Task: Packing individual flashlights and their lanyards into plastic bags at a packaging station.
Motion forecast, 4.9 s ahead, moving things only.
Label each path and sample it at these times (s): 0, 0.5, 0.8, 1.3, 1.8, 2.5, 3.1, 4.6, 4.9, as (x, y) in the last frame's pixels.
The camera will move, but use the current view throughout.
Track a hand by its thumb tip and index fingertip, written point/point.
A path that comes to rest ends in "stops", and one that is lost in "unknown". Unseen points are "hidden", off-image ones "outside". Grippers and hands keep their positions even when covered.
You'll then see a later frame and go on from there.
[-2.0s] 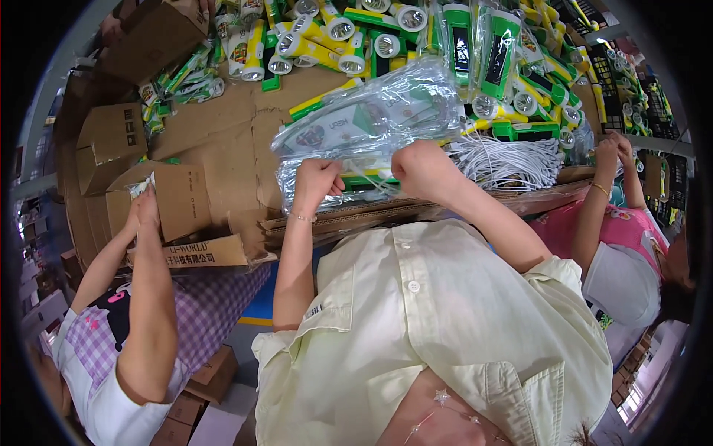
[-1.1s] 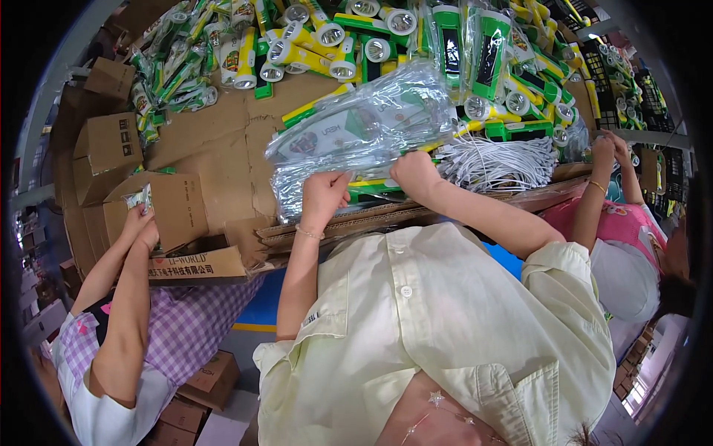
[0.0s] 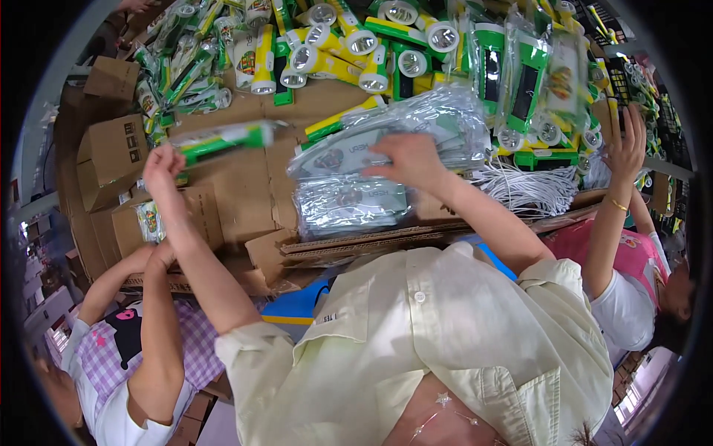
green and yellow flashlight: (221, 140) (186, 146) stops
clear printed plastic bag: (217, 140) (186, 146) stops
green and yellow flashlight: hidden hidden hidden hidden hidden hidden (339, 34) (399, 196) (398, 195)
clear printed plastic bag: hidden (353, 160) (367, 206) (398, 222) (396, 217) (377, 196) (379, 185) (395, 195) (394, 194)
white USB cable: hidden hidden hidden hidden hidden hidden hidden (499, 158) (381, 193)
left hand: (167, 146)/(171, 149) (324, 166)/(326, 154) (363, 192)/(360, 181) (379, 200)/(376, 197) (376, 205)/(363, 205) (340, 190)/(333, 196) (338, 181)/(333, 200) (345, 195)/(345, 193) (345, 192)/(345, 191)
right hand: (373, 163)/(376, 152) (371, 181)/(369, 177) (370, 186)/(366, 183) (399, 204)/(397, 199) (417, 208)/(411, 201) (351, 18)/(337, 16) (354, 65)/(352, 36) (504, 157)/(507, 155) (430, 184)/(420, 169)

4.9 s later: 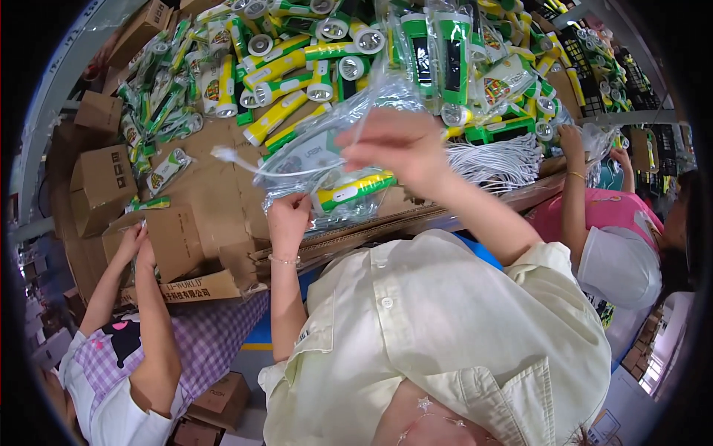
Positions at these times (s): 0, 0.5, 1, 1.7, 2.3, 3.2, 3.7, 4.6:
green and yellow flashlight: (354, 190) (351, 192) (347, 199) (304, 191) (236, 187) (161, 186) stops
clear printed plastic bag: (350, 190) (347, 193) (342, 197) (301, 191) (234, 187) (161, 186) stops
white USB cable: (312, 171) (346, 181) (326, 179) hidden hidden hidden hidden hidden
clear printed plastic bag: hidden hidden hidden hidden hidden (309, 172) (351, 191) (332, 197)
left hand: (306, 196)/(308, 196) (311, 195)/(312, 197) (312, 200)/(311, 196) (237, 204)/(237, 207) (175, 159)/(166, 154) (302, 168)/(299, 164) (350, 178)/(347, 170) (309, 204)/(302, 203)
right hand: (356, 155)/(345, 145) (380, 175)/(378, 174) (358, 185)/(360, 178) (360, 153)/(362, 149) (312, 152)/(303, 143) (321, 167)/(319, 163) (358, 173)/(357, 168) (374, 197)/(367, 194)

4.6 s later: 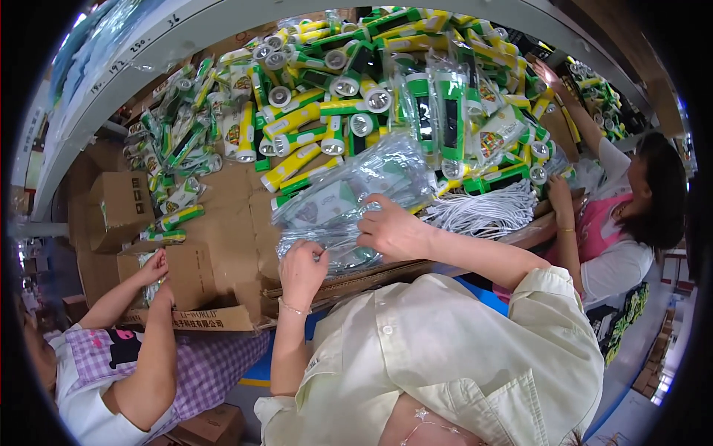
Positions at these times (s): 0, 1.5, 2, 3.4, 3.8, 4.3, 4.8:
green and yellow flashlight: hidden (391, 170) (345, 244) (362, 236) (352, 243) (370, 251) (366, 257)
clear printed plastic bag: (343, 243) (352, 241) (349, 263) (358, 236) (350, 243) (366, 248) (363, 254)
white USB cable: hidden hidden hidden (448, 164) (366, 246) (356, 235) (359, 243)
left hand: (322, 249)/(315, 248) (320, 238)/(312, 241) (321, 239)/(319, 238) (321, 236)/(318, 240) (324, 239)/(322, 240) (334, 244)/(331, 244) (340, 252)/(335, 252)
right hand: (381, 245)/(375, 242) (370, 191)/(368, 154) (350, 251)/(337, 226) (470, 176)/(469, 171) (363, 231)/(362, 228) (384, 235)/(387, 232) (390, 246)/(392, 242)

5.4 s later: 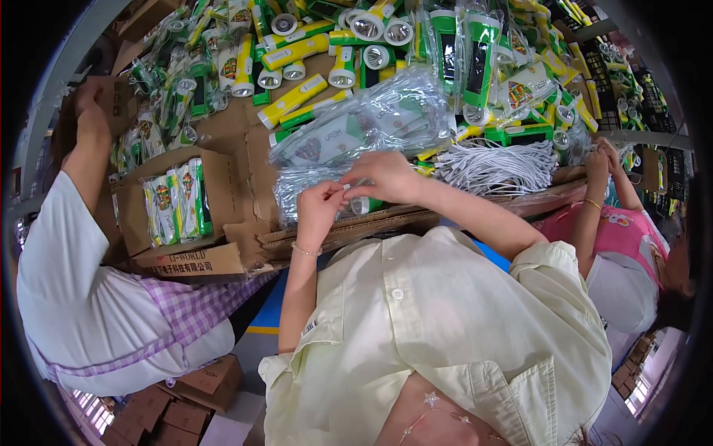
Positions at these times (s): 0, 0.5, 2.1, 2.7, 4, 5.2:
green and yellow flashlight: (370, 204) (308, 155) hidden hidden hidden hidden
clear printed plastic bag: (365, 203) (304, 155) hidden hidden hidden hidden
green and yellow flashlight: hidden hidden hidden hidden (372, 144) (353, 162)
clear printed plastic bag: hidden hidden (339, 192) (335, 206) (341, 220) (344, 195)
left hand: (344, 193)/(345, 189) (239, 161)/(238, 164) (332, 178)/(330, 170) (317, 193)/(313, 188) (291, 224)/(287, 213) (316, 175)/(317, 191)
right hand: (351, 194)/(349, 175) (372, 134)/(373, 127) (346, 173)/(342, 169) (365, 197)/(355, 191) (351, 119)/(356, 109) (355, 177)/(337, 148)

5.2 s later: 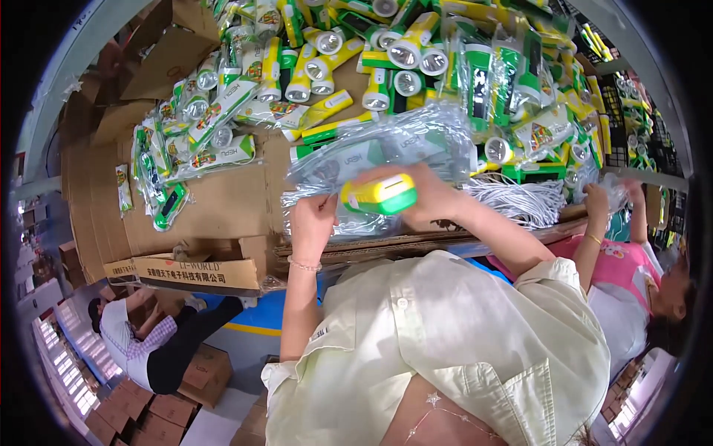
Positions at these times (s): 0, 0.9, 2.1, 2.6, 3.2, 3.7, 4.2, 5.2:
green and yellow flashlight: (379, 193) (385, 205) (377, 207) (368, 215) (345, 170) hidden hidden hidden
clear printed plastic bag: (362, 219) (383, 204) (374, 205) (368, 217) (345, 170) hidden hidden hidden
white USB cable: hidden (476, 169) (376, 192) hidden hidden hidden hidden hidden
clear printed plastic bag: hidden hidden hidden hidden hidden hidden (335, 200) (378, 199)
left hand: (336, 197)/(335, 212) (343, 208)/(342, 211) (352, 196)/(347, 212) (343, 204)/(347, 202) (287, 158)/(286, 164) (143, 111)/(136, 115) (322, 202)/(324, 186) (363, 197)/(362, 195)
right hand: (379, 207)/(365, 178) (490, 169)/(491, 169) (409, 200)/(407, 198) (352, 198)/(357, 190) (418, 165)/(419, 159) (354, 209)/(357, 199) (348, 196)/(350, 193) (404, 199)/(405, 196)

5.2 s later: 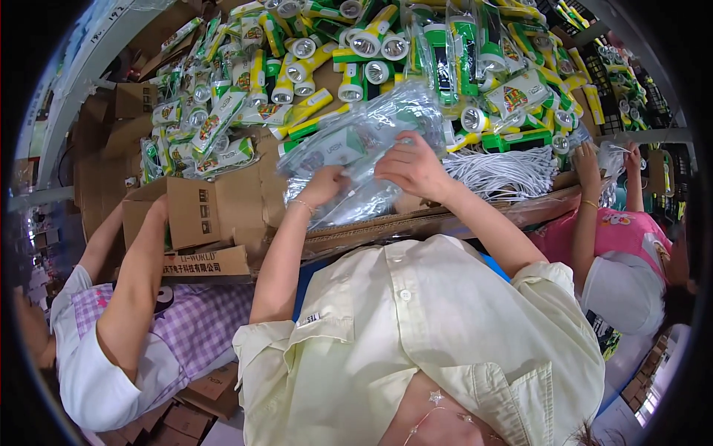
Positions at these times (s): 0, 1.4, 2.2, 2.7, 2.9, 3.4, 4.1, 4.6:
green and yellow flashlight: (375, 30) (375, 30) (364, 46) (353, 178) (358, 176) (370, 196) (358, 204) (363, 199)
clear printed plastic bag: (362, 184) (358, 193) (364, 196) (356, 207) (355, 201) (367, 195) (353, 205) (361, 199)
white USB cable: hidden hidden hidden hidden hidden (454, 153) (337, 193) (363, 188)
left hand: (351, 187)/(351, 186) (346, 191)/(341, 193) (320, 192)/(320, 195) (331, 180)/(326, 194) (327, 183)/(329, 182) (329, 193)/(328, 195) (333, 189)/(329, 196) (335, 192)/(330, 197)
right hand: (383, 177)/(383, 173) (389, 185)/(376, 182) (383, 51)/(364, 33) (362, 186)/(349, 156) (374, 186)/(363, 166) (459, 159)/(460, 156) (354, 186)/(350, 181) (394, 190)/(395, 187)

